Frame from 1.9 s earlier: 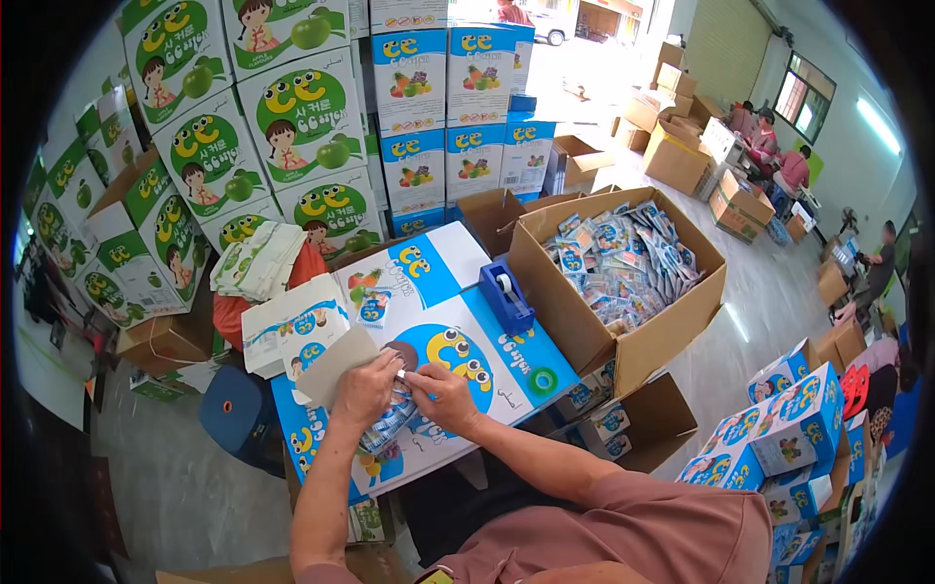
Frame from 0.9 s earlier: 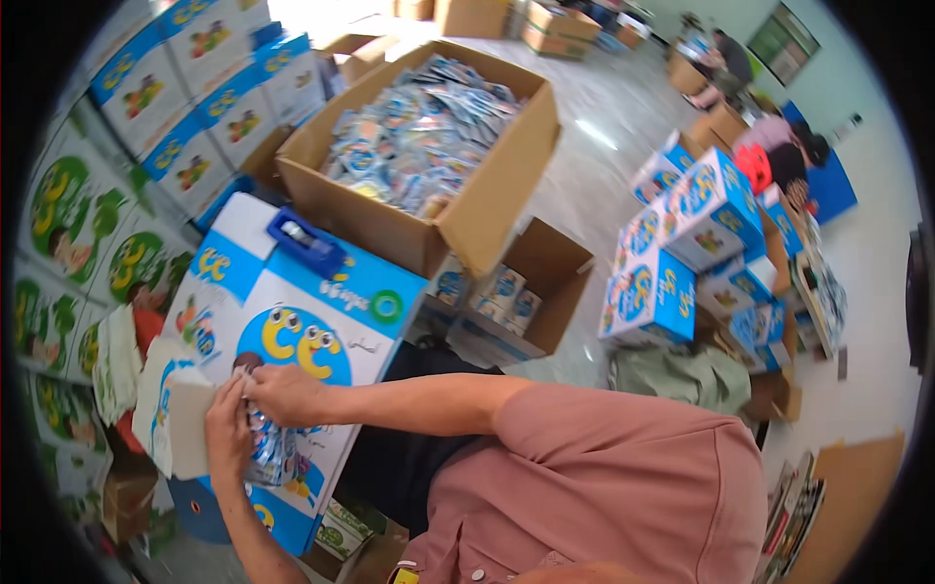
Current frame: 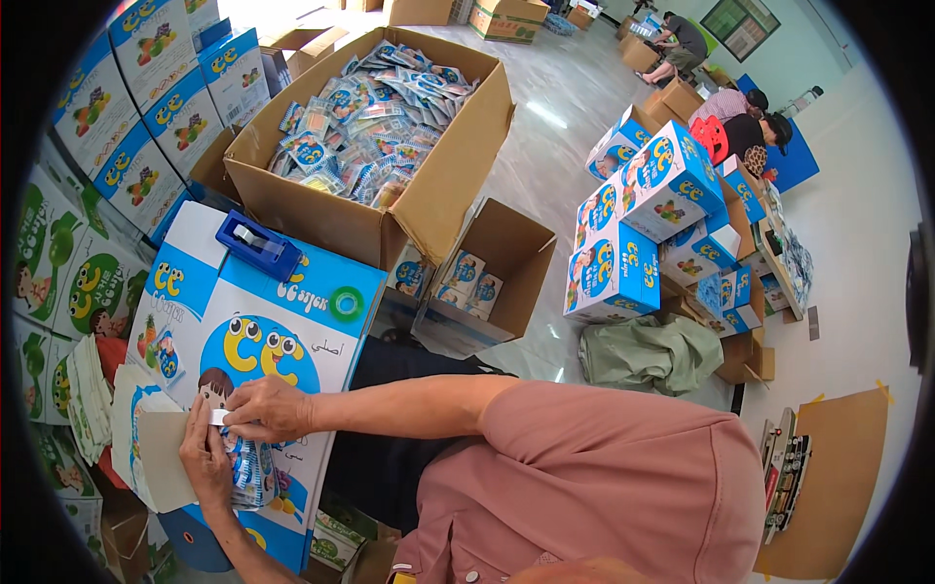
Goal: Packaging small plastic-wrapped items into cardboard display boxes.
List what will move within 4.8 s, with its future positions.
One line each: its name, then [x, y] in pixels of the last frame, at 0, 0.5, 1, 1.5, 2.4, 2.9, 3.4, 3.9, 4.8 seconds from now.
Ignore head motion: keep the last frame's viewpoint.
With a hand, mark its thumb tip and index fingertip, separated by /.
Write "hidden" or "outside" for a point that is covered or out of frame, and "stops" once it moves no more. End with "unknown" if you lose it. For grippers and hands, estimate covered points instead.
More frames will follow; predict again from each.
filled white and blue display box: [244, 464] [243, 471] [249, 451] [246, 453] [234, 467] [230, 449] [237, 442] [241, 439] [249, 456]
left hand: [209, 425]/[205, 400] [204, 433]/[203, 413] [214, 417]/[231, 422] [216, 424]/[229, 431] [197, 504]/[196, 502] [211, 486]/[205, 469] [215, 481]/[209, 470] [221, 478]/[206, 468] [274, 475]/[258, 462]
right hand: [241, 433]/[236, 424] [232, 431]/[236, 425] [233, 407]/[225, 403] [235, 411]/[225, 406] [226, 409]/[219, 403] [211, 408]/[213, 403] [216, 404]/[218, 398] [209, 393]/[205, 405] [264, 430]/[242, 448]

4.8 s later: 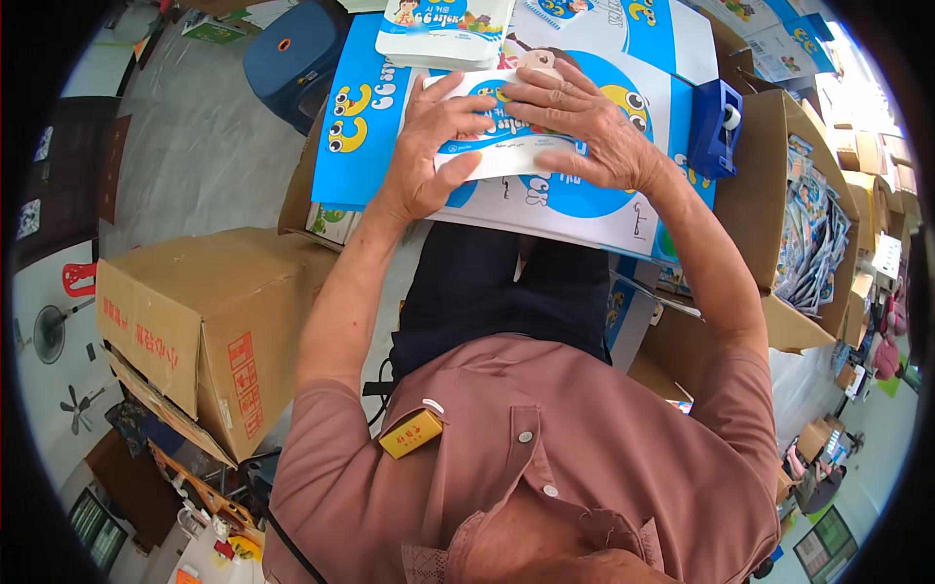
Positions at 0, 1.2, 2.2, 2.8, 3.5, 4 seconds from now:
left hand: [487, 168]/[494, 141] [480, 169]/[511, 155] [489, 166]/[501, 141] [475, 160]/[488, 131] [463, 167]/[482, 134] [471, 167]/[491, 142]
right hand: [536, 147]/[507, 118] [527, 163]/[508, 151] [533, 158]/[515, 133] [541, 157]/[522, 133] stops

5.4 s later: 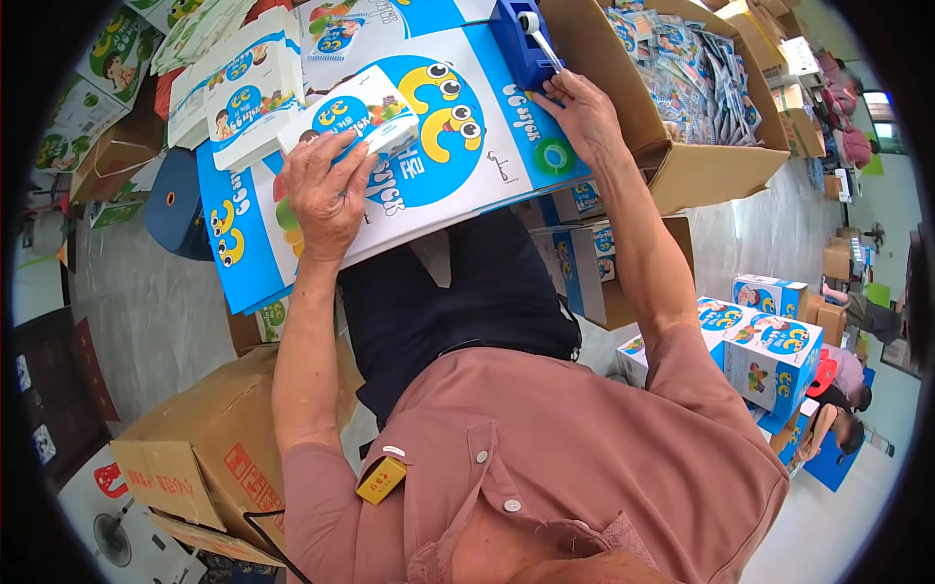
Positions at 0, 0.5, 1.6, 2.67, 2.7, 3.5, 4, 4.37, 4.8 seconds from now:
piece of clear tape: [549, 54] [541, 83] [399, 132] [390, 142] stops
left hand: [373, 161]/[367, 145] [375, 151]/[372, 136] [378, 149]/[346, 108] [387, 160]/[381, 150] stops
right hand: [566, 71]/[554, 73] [553, 77]/[542, 82] [413, 130]/[393, 141] [412, 136]/[392, 150] stops

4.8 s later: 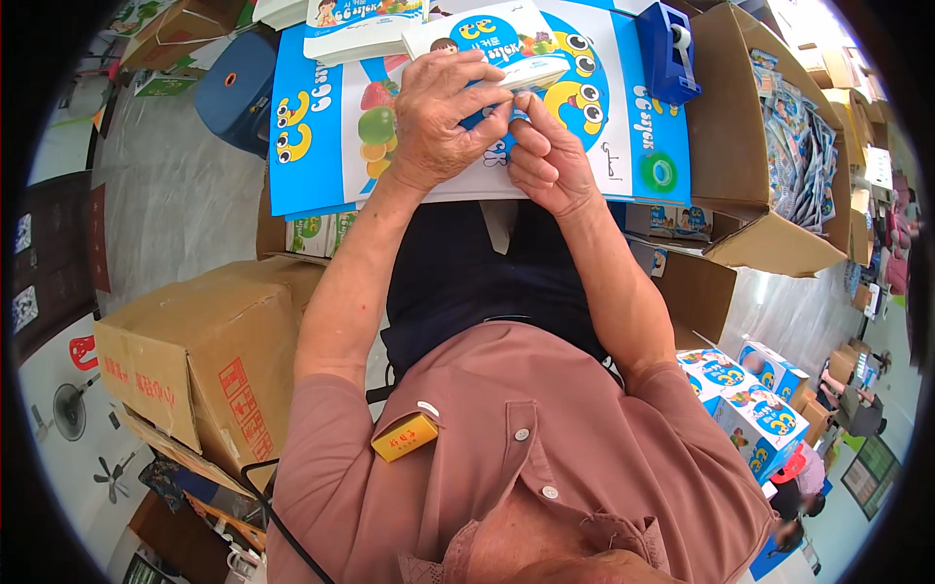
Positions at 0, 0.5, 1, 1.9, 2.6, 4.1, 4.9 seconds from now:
piece of clear tape: [519, 95] [516, 85] [498, 87] [495, 104] [508, 88] [502, 81] [499, 81]
left hand: [503, 107]/[504, 98] [511, 110]/[501, 92] [498, 100]/[495, 98] [492, 115]/[488, 118] [504, 120]/[502, 108] [496, 95]/[495, 87] [510, 104]/[502, 91]
right hand: [544, 97]/[520, 102] [555, 102]/[518, 79] [534, 110]/[497, 80] [557, 52]/[548, 45] [528, 79]/[514, 84] [517, 84]/[514, 81] [519, 88]/[517, 79]

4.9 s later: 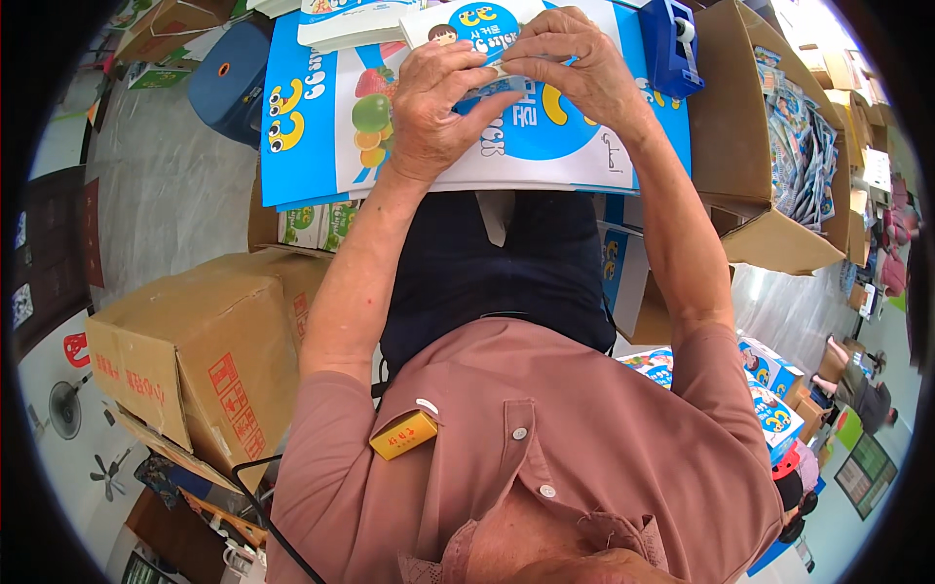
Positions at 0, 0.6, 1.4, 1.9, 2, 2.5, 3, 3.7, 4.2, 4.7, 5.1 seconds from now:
filled white and blue display box: [479, 34] [479, 32] [482, 31] [463, 39] [475, 41] [661, 239] [692, 306] [593, 276] [591, 276] hidden hidden
left hand: [508, 92]/[500, 78] [494, 85]/[496, 78] [485, 84]/[486, 74] [427, 34]/[401, 26] [452, 36]/[415, 17] [612, 253]/[594, 141] [661, 322]/[651, 273] [638, 287]/[617, 267] [636, 288]/[614, 271] [634, 300]/[624, 285] [475, 35]/[450, 38]
right hand: [518, 75]/[516, 66] [507, 68]/[505, 54] [517, 70]/[505, 51] [535, 34]/[525, 27] [549, 47]/[532, 36] [691, 290]/[711, 227] [705, 318]/[694, 307] [603, 277]/[600, 282] [574, 287]/[608, 281] [571, 278]/[573, 279] [608, 276]/[608, 285]

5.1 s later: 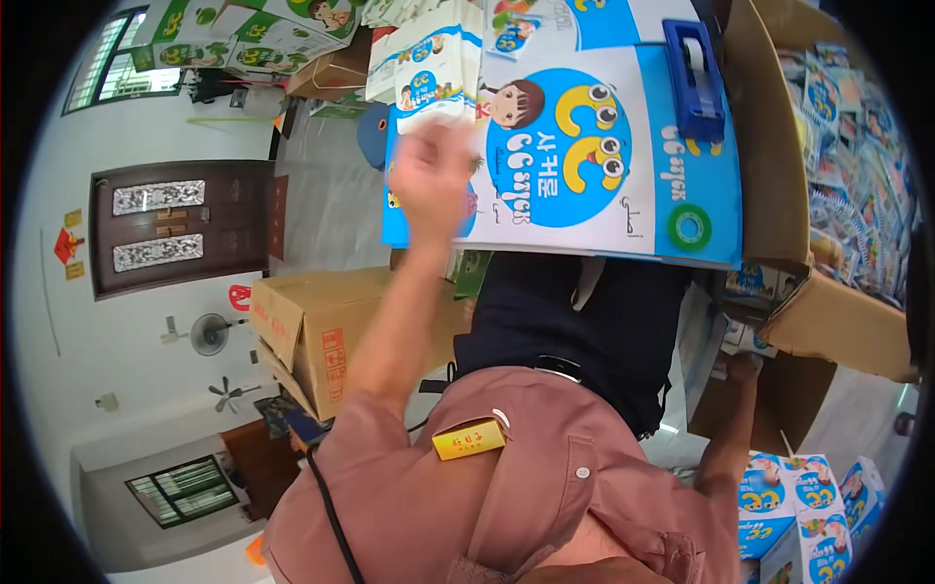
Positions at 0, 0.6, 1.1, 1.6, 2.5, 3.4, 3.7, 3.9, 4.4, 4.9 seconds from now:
empty foldable white and blue display box: [416, 47] [412, 47] [389, 34] [384, 42] [513, 118] [534, 127] [554, 132] [560, 134] [550, 154] [492, 129]
left hand: [468, 131]/[460, 133] [382, 53]/[372, 73] [372, 38]/[356, 57] [343, 70]/[302, 88] [428, 154]/[447, 93] [498, 127]/[473, 88] [513, 124]/[503, 90] [519, 120]/[513, 95] [518, 211]/[480, 162] [493, 195]/[480, 194]
right hand: [724, 352]/[726, 362] [484, 92]/[513, 87] [420, 39]/[465, 21] outside [546, 112]/[594, 72] [545, 91]/[549, 58] [546, 100]/[553, 68] [553, 116]/[569, 80] [580, 151]/[601, 102] [788, 176]/[791, 95]

